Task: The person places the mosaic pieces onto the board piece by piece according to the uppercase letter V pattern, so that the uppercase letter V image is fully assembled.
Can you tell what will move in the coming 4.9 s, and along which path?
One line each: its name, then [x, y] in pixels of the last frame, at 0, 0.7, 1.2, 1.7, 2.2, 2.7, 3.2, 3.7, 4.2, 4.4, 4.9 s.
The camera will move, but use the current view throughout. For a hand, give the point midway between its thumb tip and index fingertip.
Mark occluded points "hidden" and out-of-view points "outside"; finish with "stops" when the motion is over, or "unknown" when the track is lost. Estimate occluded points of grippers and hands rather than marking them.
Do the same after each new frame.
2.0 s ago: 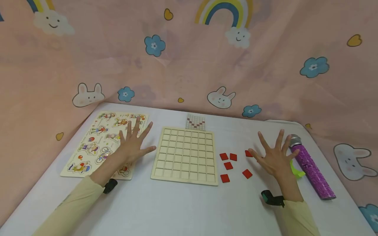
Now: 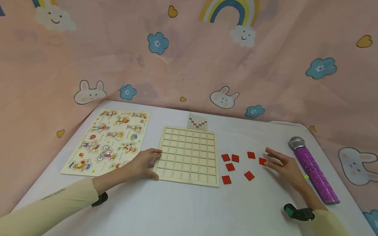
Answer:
red square mosaic tile: [263, 161] [263, 161] [262, 161] [261, 162] [261, 162] [261, 161] [261, 160] [252, 160] [242, 163] [236, 165] [219, 166]
right hand: [270, 155] [267, 158] [267, 160] [267, 161] [267, 161] [266, 161] [267, 158] [259, 159] [249, 161] [243, 162] [226, 165]

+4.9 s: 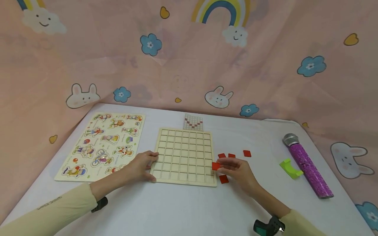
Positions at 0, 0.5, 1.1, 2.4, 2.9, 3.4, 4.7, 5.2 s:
red square mosaic tile: [216, 166] [199, 169] [190, 169] [184, 168] stops
right hand: [223, 164] [205, 167] [196, 167] [193, 166] [199, 164] [231, 161] [251, 151] [251, 149]

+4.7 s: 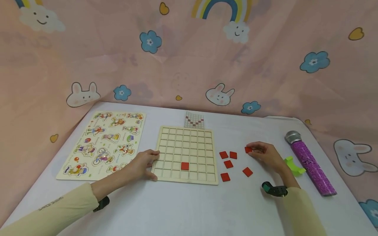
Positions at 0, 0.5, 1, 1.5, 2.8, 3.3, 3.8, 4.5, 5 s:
red square mosaic tile: [249, 149] [249, 148] [249, 148] [248, 148] [243, 143] [234, 146] [223, 147] [200, 158] [189, 156]
right hand: [252, 149] [253, 147] [254, 147] [253, 147] [248, 144] [239, 145] [228, 146] [205, 157] [195, 156]

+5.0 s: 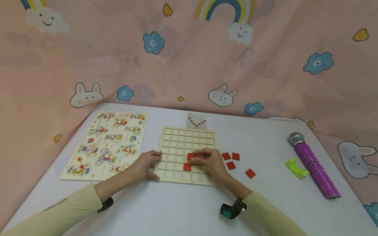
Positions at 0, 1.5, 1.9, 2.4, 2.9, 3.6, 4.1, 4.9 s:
red square mosaic tile: [191, 157] [181, 158] stops
right hand: [197, 157] [188, 158] [188, 157] [192, 155] [210, 150] [248, 154] [256, 168] [256, 173]

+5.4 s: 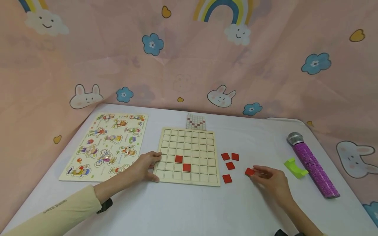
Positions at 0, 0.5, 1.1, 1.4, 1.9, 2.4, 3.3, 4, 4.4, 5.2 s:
red square mosaic tile: [250, 172] [251, 166] [240, 161] [235, 158] [226, 156] [215, 152] [203, 150] [190, 150] [181, 150] [175, 151]
right hand: [257, 172] [258, 164] [248, 158] [242, 156] [233, 153] [223, 150] [210, 148] [197, 148] [189, 148] [182, 148]

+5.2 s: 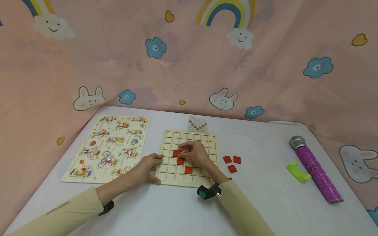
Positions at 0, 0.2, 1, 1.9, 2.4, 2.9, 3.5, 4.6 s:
right hand: [184, 151] [184, 151] [182, 150] [199, 146] [221, 145] [240, 149] [244, 158] [243, 153]

